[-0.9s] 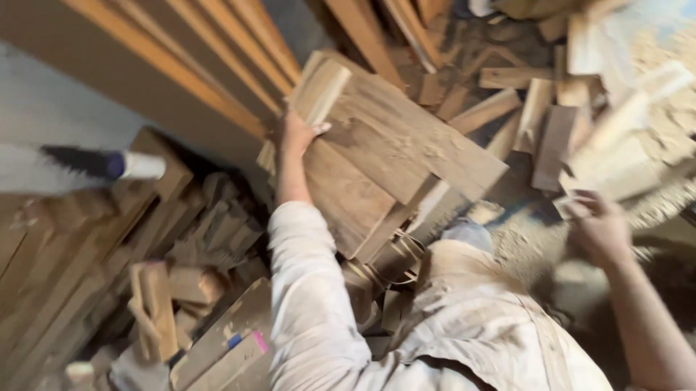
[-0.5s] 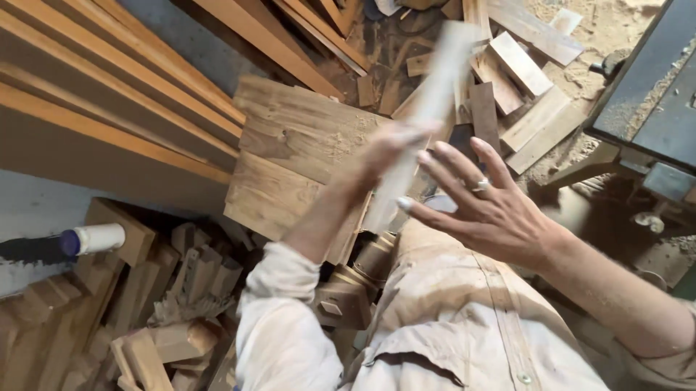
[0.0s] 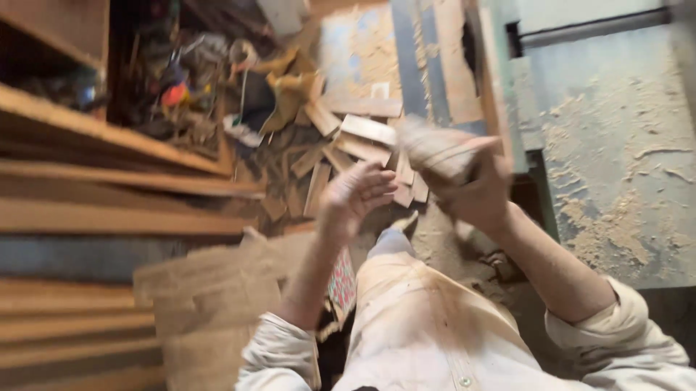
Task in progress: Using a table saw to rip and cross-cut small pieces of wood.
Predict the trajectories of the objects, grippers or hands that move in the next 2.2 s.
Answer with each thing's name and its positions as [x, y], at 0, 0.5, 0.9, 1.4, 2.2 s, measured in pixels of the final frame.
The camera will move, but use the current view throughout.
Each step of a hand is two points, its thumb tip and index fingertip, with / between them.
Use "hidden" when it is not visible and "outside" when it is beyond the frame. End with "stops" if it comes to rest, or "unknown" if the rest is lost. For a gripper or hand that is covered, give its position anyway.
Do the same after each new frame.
short wooden board: [446, 152] [549, 104] [540, 76] [537, 62] [526, 40]
left hand: [372, 173]/[386, 166] [510, 147]/[495, 114] [500, 132]/[486, 105] [492, 124]/[488, 96] [488, 110]/[491, 93]
right hand: [428, 175]/[452, 159] [544, 110]/[597, 109] [521, 79]/[566, 25] [538, 66]/[566, 18] [523, 49]/outside

